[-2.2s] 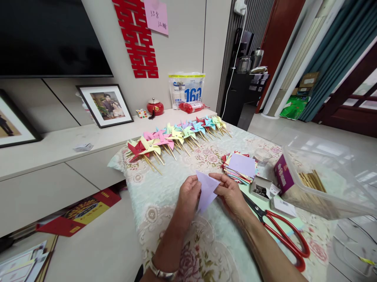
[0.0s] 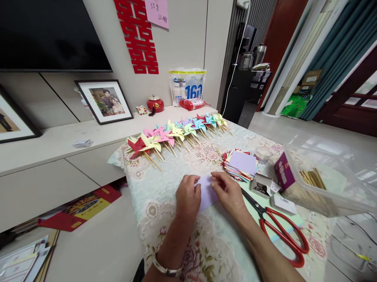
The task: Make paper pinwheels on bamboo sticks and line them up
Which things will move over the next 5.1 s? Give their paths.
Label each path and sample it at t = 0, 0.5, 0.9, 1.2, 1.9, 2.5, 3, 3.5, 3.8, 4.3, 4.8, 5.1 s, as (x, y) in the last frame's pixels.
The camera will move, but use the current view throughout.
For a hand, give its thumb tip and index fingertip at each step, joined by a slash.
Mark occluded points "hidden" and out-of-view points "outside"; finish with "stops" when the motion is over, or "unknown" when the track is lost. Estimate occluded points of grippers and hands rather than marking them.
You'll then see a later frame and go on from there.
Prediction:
lavender paper pinwheel sheet: (206, 192) (205, 192) (203, 192) (204, 193) (205, 195) (205, 194) (207, 193) (206, 190) (204, 186) (206, 185) stops
left hand: (196, 185)/(201, 179) (196, 188)/(198, 183) (192, 185)/(188, 177) (195, 187)/(191, 180) (197, 189)/(193, 182) (196, 185)/(194, 180) (205, 181)/(201, 176) (206, 183)/(204, 182) (204, 178)/(200, 176) (208, 182)/(206, 177) stops
right hand: (211, 184)/(210, 175) (210, 184)/(212, 176) (217, 183)/(214, 176) (217, 184)/(214, 177) (213, 193)/(212, 173) (213, 187)/(214, 171) (216, 181)/(218, 167) (218, 176)/(220, 165) (210, 185)/(208, 175) (212, 182)/(212, 172) (213, 181)/(211, 171) (211, 184)/(211, 172)

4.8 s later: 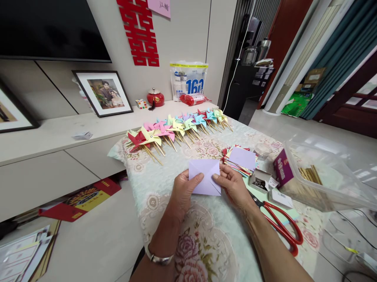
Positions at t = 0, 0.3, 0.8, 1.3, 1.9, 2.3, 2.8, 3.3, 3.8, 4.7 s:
left hand: (206, 173)/(204, 169) (208, 175)/(206, 170) (203, 173)/(200, 168) (203, 175)/(201, 173) (205, 179)/(204, 173) (207, 180)/(206, 173) (208, 180)/(208, 174) (209, 180)/(207, 174) (207, 180)/(205, 174) (206, 189)/(209, 181)
right hand: (213, 175)/(211, 166) (211, 178)/(211, 167) (214, 176)/(211, 171) (209, 183)/(205, 184) (208, 184)/(210, 186) (210, 185)/(212, 187) (210, 185)/(212, 188) (210, 185)/(213, 188) (210, 185)/(212, 188) (211, 190)/(209, 162)

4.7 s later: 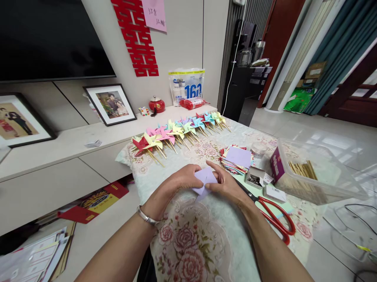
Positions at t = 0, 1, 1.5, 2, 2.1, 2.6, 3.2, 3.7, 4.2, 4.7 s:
lavender paper pinwheel sheet: (205, 181) (213, 172) (214, 172) (211, 174) (211, 174) (208, 175) (199, 172) (199, 172) (201, 173) (202, 173)
left hand: (202, 186)/(206, 179) (209, 165)/(206, 163) (213, 177)/(211, 173) (213, 176)/(212, 169) (213, 176)/(211, 169) (210, 176)/(209, 170) (199, 172)/(198, 168) (202, 175)/(201, 170) (204, 176)/(204, 171) (207, 175)/(207, 170)
right hand: (206, 187)/(205, 162) (215, 173)/(219, 155) (214, 173)/(219, 156) (212, 175)/(216, 157) (211, 175)/(216, 158) (212, 174)/(214, 159) (209, 176)/(205, 174) (206, 181)/(204, 182) (209, 179)/(210, 183) (211, 178)/(212, 182)

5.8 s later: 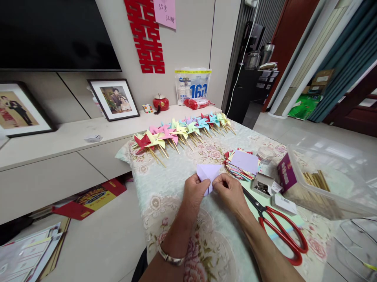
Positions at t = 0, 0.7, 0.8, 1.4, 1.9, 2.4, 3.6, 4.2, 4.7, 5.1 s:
lavender paper pinwheel sheet: (209, 177) (211, 190) (211, 192) (211, 193) (217, 182) (217, 179) (207, 179) (202, 178) (205, 180) (207, 181)
left hand: (211, 181)/(212, 177) (208, 193)/(211, 191) (206, 195)/(210, 194) (205, 195)/(207, 193) (211, 167)/(207, 167) (221, 179)/(217, 174) (207, 178)/(206, 175) (202, 177)/(201, 177) (207, 180)/(206, 177) (210, 183)/(209, 180)
right hand: (216, 183)/(217, 188) (216, 180)/(215, 164) (213, 187)/(211, 167) (214, 195)/(207, 170) (219, 182)/(221, 160) (218, 180)/(223, 160) (220, 177)/(218, 173) (212, 187)/(207, 184) (212, 187)/(214, 190) (214, 187)/(215, 191)

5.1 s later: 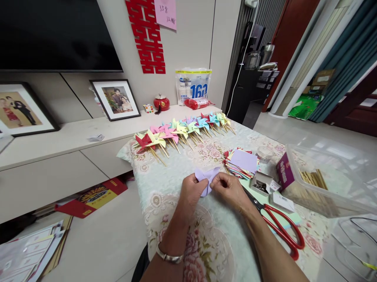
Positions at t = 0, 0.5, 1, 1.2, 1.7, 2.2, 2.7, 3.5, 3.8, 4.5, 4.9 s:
lavender paper pinwheel sheet: (207, 179) (208, 181) (209, 180) (209, 180) (209, 185) (209, 192) (211, 193) (216, 179) (216, 179) (208, 180) (202, 178)
left hand: (209, 181)/(209, 179) (210, 182)/(210, 181) (211, 183)/(210, 183) (211, 183)/(210, 183) (209, 185)/(210, 186) (206, 193)/(205, 193) (207, 193)/(209, 192) (212, 170)/(211, 171) (219, 180)/(215, 173) (211, 179)/(210, 176) (203, 176)/(203, 175)
right hand: (213, 185)/(215, 189) (214, 185)/(216, 189) (215, 186)/(216, 189) (214, 186)/(215, 189) (222, 171)/(223, 163) (211, 191)/(207, 168) (214, 194)/(207, 169) (219, 179)/(221, 160) (218, 179)/(220, 160) (217, 179)/(217, 163) (216, 185)/(211, 176)

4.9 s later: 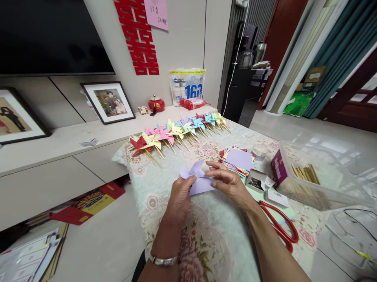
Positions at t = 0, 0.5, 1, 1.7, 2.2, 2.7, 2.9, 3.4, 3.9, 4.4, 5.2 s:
left hand: (199, 176)/(198, 175) (201, 178)/(201, 177) (205, 180)/(205, 176) (205, 180)/(205, 176) (206, 181)/(206, 178) (204, 179)/(205, 176) stops
right hand: (212, 184)/(206, 176) (207, 187)/(205, 187) (209, 183)/(210, 187) (211, 182)/(210, 186) (212, 183)/(211, 186) (212, 178)/(211, 180) (226, 172)/(223, 173) (260, 189)/(257, 196) (261, 180)/(254, 182) (260, 180)/(254, 183) (255, 176)/(251, 179)

